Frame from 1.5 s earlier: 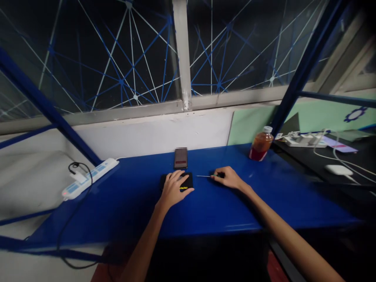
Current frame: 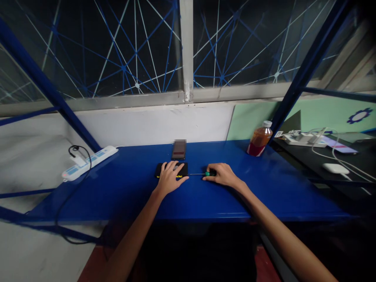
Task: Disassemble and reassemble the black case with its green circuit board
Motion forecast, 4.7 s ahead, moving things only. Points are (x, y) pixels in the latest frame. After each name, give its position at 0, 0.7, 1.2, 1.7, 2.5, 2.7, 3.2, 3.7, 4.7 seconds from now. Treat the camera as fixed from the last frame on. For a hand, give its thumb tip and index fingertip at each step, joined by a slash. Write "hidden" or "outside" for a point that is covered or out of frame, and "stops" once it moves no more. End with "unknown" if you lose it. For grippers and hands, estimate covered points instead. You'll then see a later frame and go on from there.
left hand: (188, 176)/(185, 164) (188, 177)/(184, 165) (190, 177)/(187, 162) (192, 175)/(189, 160) (191, 175)/(188, 161) (192, 174)/(192, 163) (192, 173)/(195, 171) stops
right hand: (204, 179)/(208, 173) (205, 178)/(210, 174) (205, 169)/(210, 173) (207, 174)/(212, 169) stops

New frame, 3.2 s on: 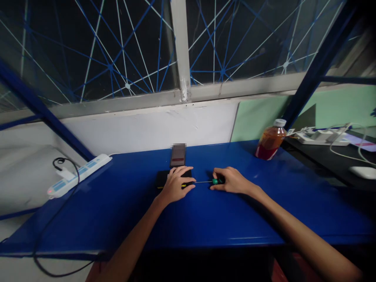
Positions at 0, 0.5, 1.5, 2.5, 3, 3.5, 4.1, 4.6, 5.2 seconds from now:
green and black screwdriver: (214, 182) (213, 182) (213, 180) (213, 180) (213, 181) (213, 181) (215, 178) (221, 172) (224, 170)
left hand: (194, 185)/(197, 182) (194, 184)/(196, 182) (194, 183)/(195, 182) (194, 185)/(195, 183) (194, 185)/(196, 182) (194, 185)/(196, 182) (194, 180)/(196, 180) (196, 176)/(197, 179) (193, 178)/(195, 181)
right hand: (212, 187)/(217, 181) (212, 187)/(217, 182) (212, 185)/(218, 178) (211, 180)/(218, 184) (211, 180)/(220, 185) (212, 180)/(220, 185) (214, 176)/(222, 182) (220, 170)/(229, 177) (222, 168)/(232, 176)

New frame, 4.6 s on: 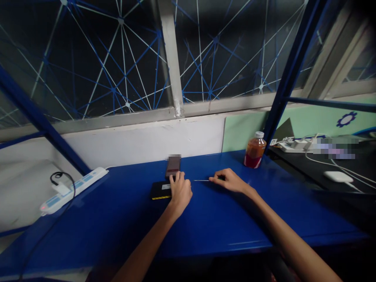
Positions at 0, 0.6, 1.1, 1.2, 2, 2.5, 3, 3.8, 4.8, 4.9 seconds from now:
black case with yellow stripe: (168, 190) (168, 190) (168, 190) (168, 190) (168, 190) (168, 190) (169, 188) (173, 202) (175, 195) (174, 193)
green and black screwdriver: (212, 180) (214, 178) (213, 177) (214, 176) (217, 173) (221, 167) (220, 169) (215, 173) (212, 183) (210, 187)
left hand: (190, 185)/(191, 188) (187, 188)/(189, 190) (191, 193)/(193, 198) (191, 191)/(194, 195) (199, 193)/(201, 194) (210, 183)/(209, 183) (178, 189)/(180, 180) (172, 201)/(171, 194) (178, 184)/(176, 186) (176, 182)/(174, 184)
right hand: (210, 178)/(219, 185) (212, 176)/(222, 184) (213, 175)/(220, 182) (213, 175)/(220, 182) (216, 171)/(222, 179) (222, 166)/(231, 174) (221, 167)/(229, 175) (215, 172)/(225, 180) (209, 181)/(221, 188) (208, 184)/(220, 191)

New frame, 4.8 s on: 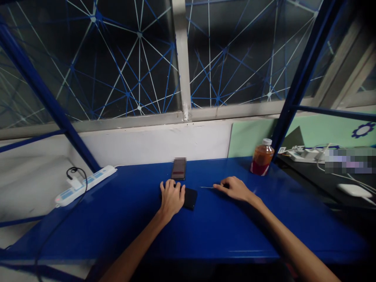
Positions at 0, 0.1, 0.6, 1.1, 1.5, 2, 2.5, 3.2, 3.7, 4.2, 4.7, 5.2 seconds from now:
left hand: (183, 186)/(181, 187) (181, 184)/(179, 185) (182, 184)/(178, 185) (182, 185)/(178, 186) (182, 185)/(179, 186) (181, 185)/(179, 186) (191, 191)/(189, 185) (199, 207)/(193, 185) (196, 201)/(192, 186) (197, 205)/(192, 183) (198, 208)/(192, 186) (199, 208)/(192, 187)
right hand: (215, 184)/(226, 193) (213, 187)/(224, 196) (212, 187)/(223, 196) (212, 187)/(218, 194) (212, 194)/(218, 190) (212, 192)/(219, 193) (211, 190)/(216, 191) (210, 189)/(212, 188) (211, 190)/(213, 188) (210, 187)/(213, 189) (211, 190)/(213, 189) (211, 186)/(210, 184)

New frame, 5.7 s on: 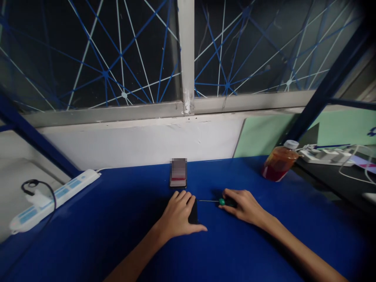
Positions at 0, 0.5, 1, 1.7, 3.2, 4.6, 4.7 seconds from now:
green and black screwdriver: (221, 202) (220, 203) (220, 202) (222, 201) (225, 215) stops
left hand: (209, 234)/(196, 202) (208, 234)/(197, 202) (208, 231)/(200, 199) (202, 207)/(202, 198) (199, 233)/(196, 199) (198, 226)/(194, 197) (198, 226)/(194, 197)
right hand: (221, 205)/(224, 201) (219, 209)/(225, 204) (219, 205)/(224, 203) (220, 203)/(228, 203) (224, 218)/(230, 221) (221, 214)/(226, 214) (221, 216)/(224, 213)

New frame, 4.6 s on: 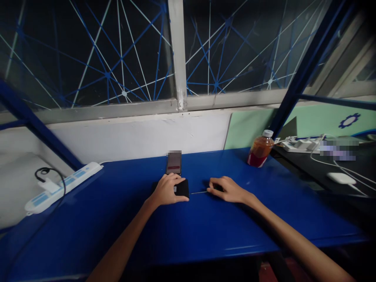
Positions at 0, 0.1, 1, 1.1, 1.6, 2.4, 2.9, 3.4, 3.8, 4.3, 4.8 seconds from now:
right hand: (208, 190)/(213, 192) (209, 192)/(212, 191) (206, 199)/(212, 192) (207, 193)/(213, 193) (209, 197)/(213, 190) (211, 189)/(213, 190) (210, 192)/(212, 191) (210, 198)/(212, 191) (211, 200)/(215, 193) (210, 195)/(214, 191) (210, 190)/(213, 191)

